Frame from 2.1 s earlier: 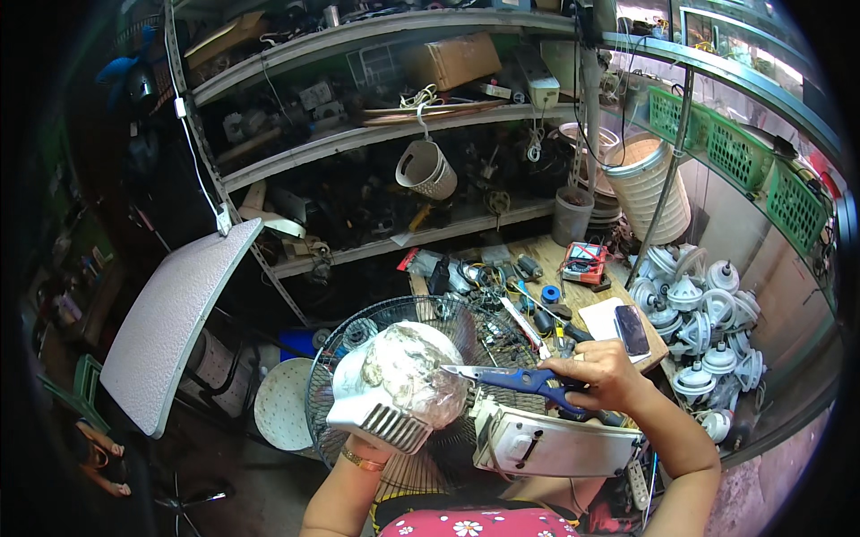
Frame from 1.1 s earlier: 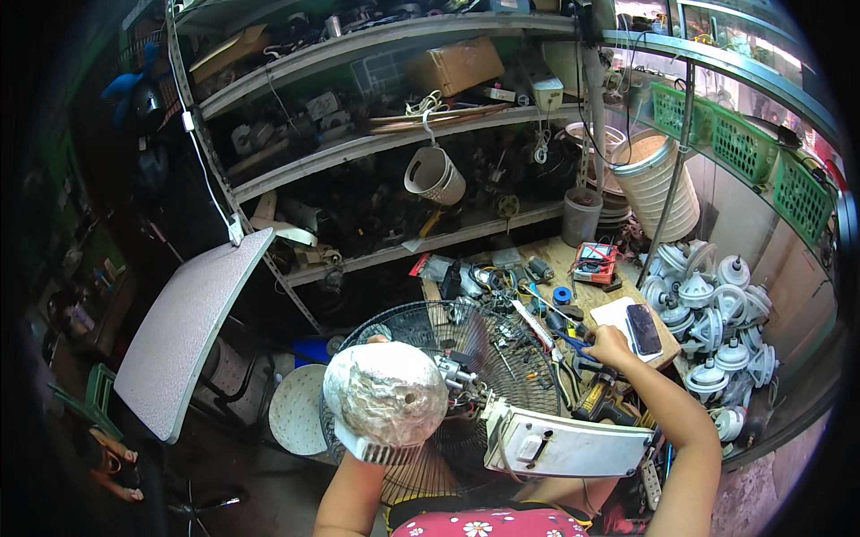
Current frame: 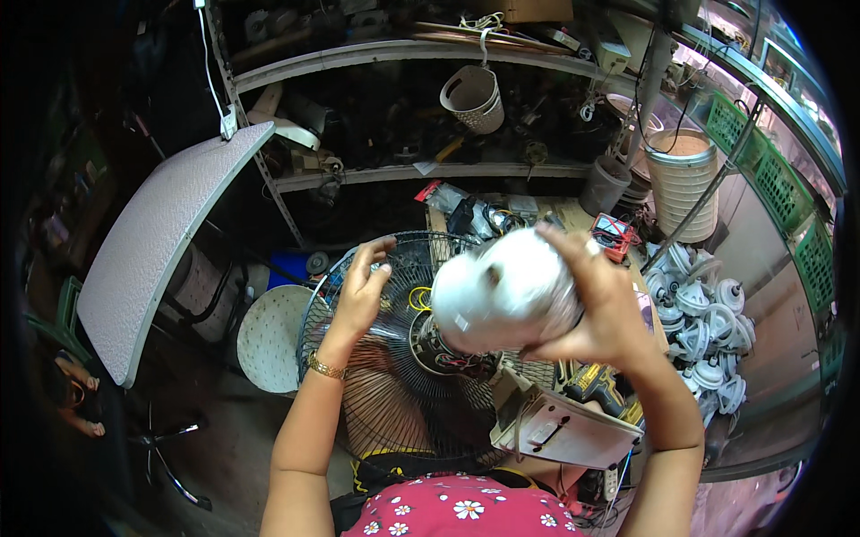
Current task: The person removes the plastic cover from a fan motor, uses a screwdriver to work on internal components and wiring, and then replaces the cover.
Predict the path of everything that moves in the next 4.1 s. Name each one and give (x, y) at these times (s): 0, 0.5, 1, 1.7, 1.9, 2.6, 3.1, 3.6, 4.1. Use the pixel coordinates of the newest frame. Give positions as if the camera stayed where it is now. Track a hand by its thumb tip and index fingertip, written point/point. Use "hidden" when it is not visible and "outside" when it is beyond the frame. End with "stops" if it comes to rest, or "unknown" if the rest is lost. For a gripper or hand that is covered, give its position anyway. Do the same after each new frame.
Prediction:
white plastic motor cover: (507, 293) (472, 338) (474, 328) (466, 317) (457, 320) (470, 332) stops
left hand: (392, 270)/(398, 243) (429, 293)/(432, 281) (409, 316)/(415, 304) (402, 351)/(411, 339) (406, 357)/(399, 336) (444, 376)/(426, 302) (443, 378)/(433, 307) (442, 380)/(431, 307) (443, 362)/(431, 302)
right hand: (530, 348)/(544, 226) (493, 400)/(505, 287) (489, 376)/(510, 277) (482, 356)/(489, 260) (467, 356)/(471, 266) (498, 380)/(501, 285) (499, 390)/(521, 308) (501, 387)/(516, 303) (499, 388)/(511, 302)

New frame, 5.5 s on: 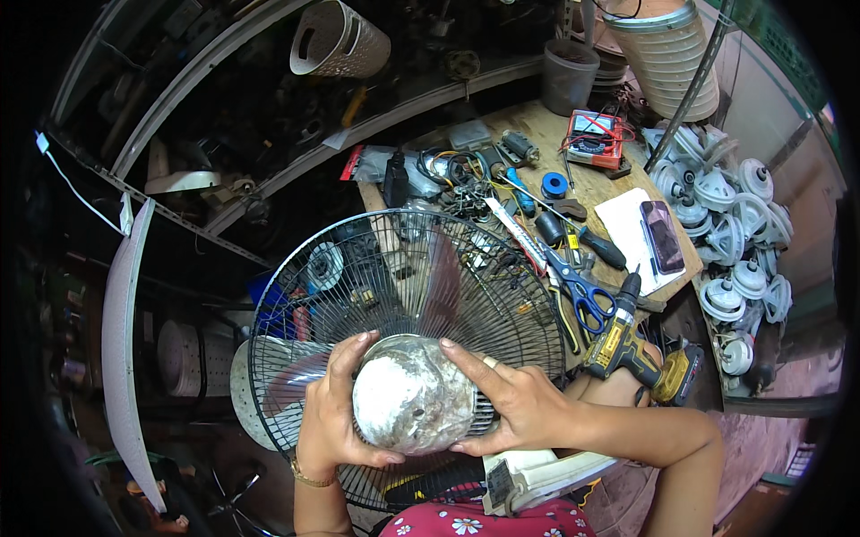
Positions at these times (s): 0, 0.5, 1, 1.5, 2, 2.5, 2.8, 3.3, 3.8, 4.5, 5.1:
white plastic motor cover: (414, 396) (410, 389) (408, 385) (406, 381) (408, 372) (410, 383) (412, 379) (406, 373) (390, 351) (380, 342) (417, 363)
long screwdriver with translucent blue handle: hidden hidden hidden hidden hidden hidden hidden hidden (703, 405) (703, 405) (662, 397)
table fan with black wire cage and white base: (417, 369) (413, 365) (412, 363) (410, 362) (416, 362) (412, 363) (413, 358) (409, 357) (441, 352) (450, 371) (455, 364)
small metal screw: hidden hidden hidden hidden hidden (553, 300) (563, 286) (542, 309) hidden hidden hidden
left hand: (415, 465)/(366, 336) (416, 467)/(339, 317) (421, 426)/(361, 420) (413, 423)/(387, 431) (425, 426)/(436, 442) (448, 437)/(444, 436) (439, 437)/(464, 453) (457, 433)/(443, 436) (401, 399)/(384, 404) (382, 380)/(373, 360) (384, 409)/(371, 380)
right hand: (460, 449)/(450, 341) (454, 443)/(449, 328) (451, 435)/(447, 324) (498, 389)/(489, 310) (532, 323)/(523, 281) (553, 295)/(539, 271) (550, 287)/(531, 269) (525, 317)/(509, 307) (418, 415)/(417, 398) (444, 400)/(450, 346) (660, 431)/(668, 427)

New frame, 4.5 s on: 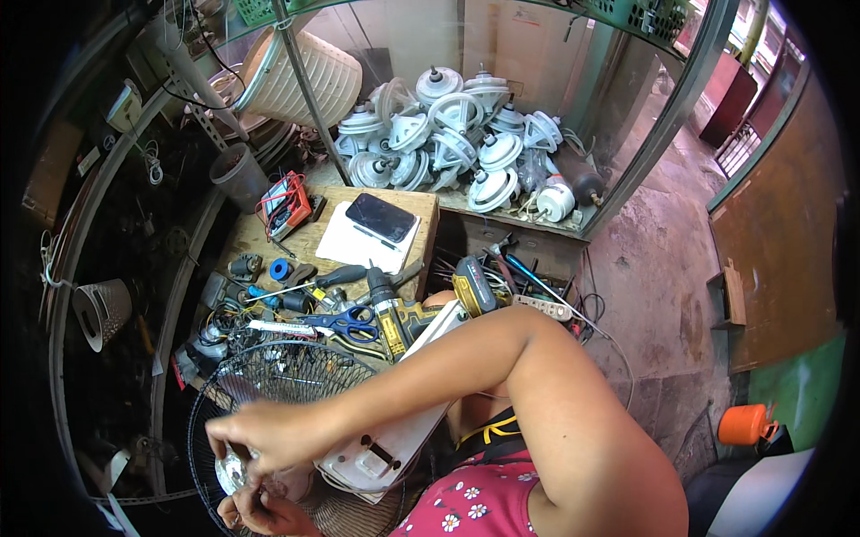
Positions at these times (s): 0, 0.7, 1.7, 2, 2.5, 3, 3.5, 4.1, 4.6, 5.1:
white plastic motor cover: (238, 469) (259, 465) stops
long screwdriver with translucent blue handle: (548, 290) (541, 286) (410, 195) (245, 231) (163, 267) (116, 472) (120, 498) (137, 525) (146, 504) (189, 446)
table fan with black wire cage and white base: (316, 450) (306, 444) (277, 476) (269, 473) (263, 475) (261, 485) stops
left hand: (257, 487)/(249, 481) (262, 501)/(255, 492) (288, 470)/(275, 489) (295, 471)/(281, 490) (302, 470)/(285, 486) (297, 468)/(283, 480) (298, 468)/(281, 477) (299, 464)/(280, 470) (304, 466)/(283, 471) (309, 470)/(287, 473)
right hand: (253, 473)/(228, 445) (565, 308)/(568, 298) (465, 160)/(475, 152) (256, 260)/(258, 253) (185, 284)/(188, 271) (127, 436)/(155, 348) (142, 473)/(158, 384) (195, 496)/(170, 442) (226, 407)/(264, 346) (275, 353)/(302, 316)

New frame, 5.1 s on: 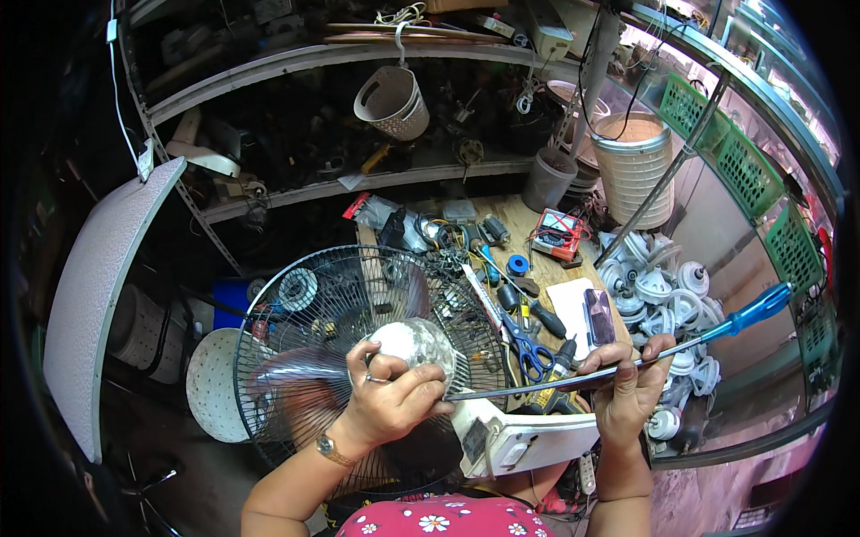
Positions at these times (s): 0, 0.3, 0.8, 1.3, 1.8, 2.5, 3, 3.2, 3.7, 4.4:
white plastic motor cover: (414, 354) (411, 356) (412, 355) (412, 358) (403, 363) (400, 372) (398, 379) stops
long screwdriver with translucent blue handle: (638, 362) (624, 366) (603, 363) (658, 321) (420, 403) (435, 315) (436, 327) (451, 311) (479, 341) (473, 345)
table fan with black wire cage and white base: (390, 373) (390, 374) (393, 375) (399, 373) (395, 358) (403, 344) (404, 336) (402, 333) (401, 337) (400, 341)
left hand: (450, 409)/(431, 392) (450, 409)/(428, 393) (450, 410)/(430, 393) (443, 407)/(433, 395) (435, 428)/(419, 412) (435, 419)/(387, 362) (438, 420)/(378, 346) (435, 424)/(374, 341) (433, 434)/(374, 348) (426, 428)/(383, 349)
right hand: (630, 356)/(644, 354) (623, 357)/(635, 354) (617, 348)/(620, 346) (624, 330)/(630, 323) (447, 414)/(429, 401) (450, 363)/(443, 354) (446, 352)/(439, 342) (460, 345)/(454, 342) (487, 373)/(479, 374) (482, 376)/(468, 383)

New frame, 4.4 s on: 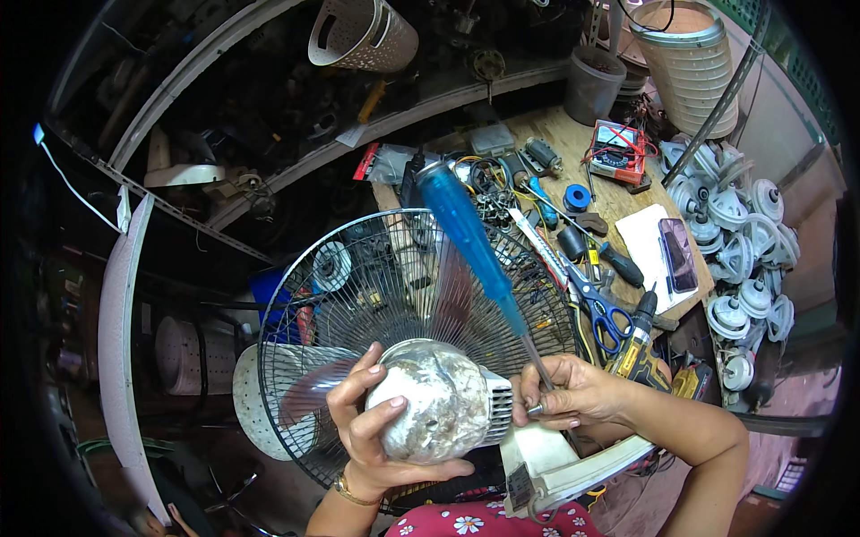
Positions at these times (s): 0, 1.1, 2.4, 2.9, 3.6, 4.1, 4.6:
white plastic motor cover: (433, 403) (455, 470) (440, 442) (440, 442) (441, 449) (437, 443) (434, 443)
long screwdriver with translucent blue handle: (531, 353) (552, 411) (556, 400) (563, 399) (490, 404) (422, 435) (428, 426)
table fan with black wire cage and white base: (427, 369) (441, 422) (448, 417) (443, 418) (429, 421) (423, 410) (426, 402)
small metal screw: (535, 409) (556, 458) (551, 450) (558, 451) hidden hidden hidden
left hand: (474, 469)/(400, 399) (306, 417)/(247, 377) (469, 476)/(493, 491) (474, 476)/(480, 495) (483, 483)/(446, 506) (483, 481)/(428, 499) (480, 492)/(429, 498)
right hand: (544, 401)/(527, 403) (566, 454)/(547, 453) (565, 445)/(542, 442) (570, 448)/(552, 443) (505, 455)/(497, 437) (455, 458)/(455, 438) (461, 460)/(457, 445)

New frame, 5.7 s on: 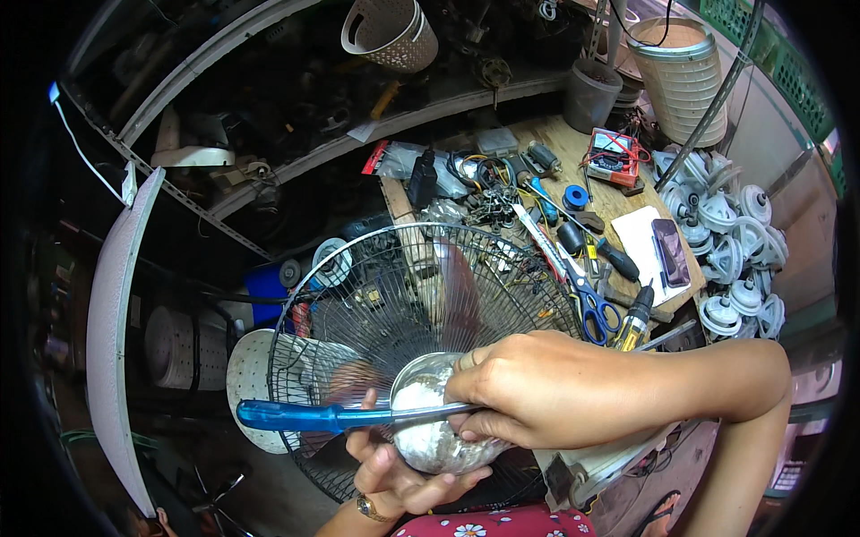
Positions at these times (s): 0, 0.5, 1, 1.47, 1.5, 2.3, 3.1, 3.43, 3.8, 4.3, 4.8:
white plastic motor cover: (437, 419) (432, 385) (448, 362) stops
long screwdriver with translucent blue handle: (437, 411) (426, 329) (718, 229) (742, 174) (739, 169) (759, 481) (804, 345) (804, 396) (813, 306) (743, 169) (821, 204)
table fan with black wire cage and white base: (430, 379) (426, 365) (422, 352) (419, 356) (419, 356) (419, 362) stops
left hand: (486, 461)/(458, 475) (483, 426)/(471, 414) (486, 413)/(478, 400) (485, 411)/(472, 398) stops
right hand: (470, 427)/(481, 407) (453, 369)/(460, 346) unknown

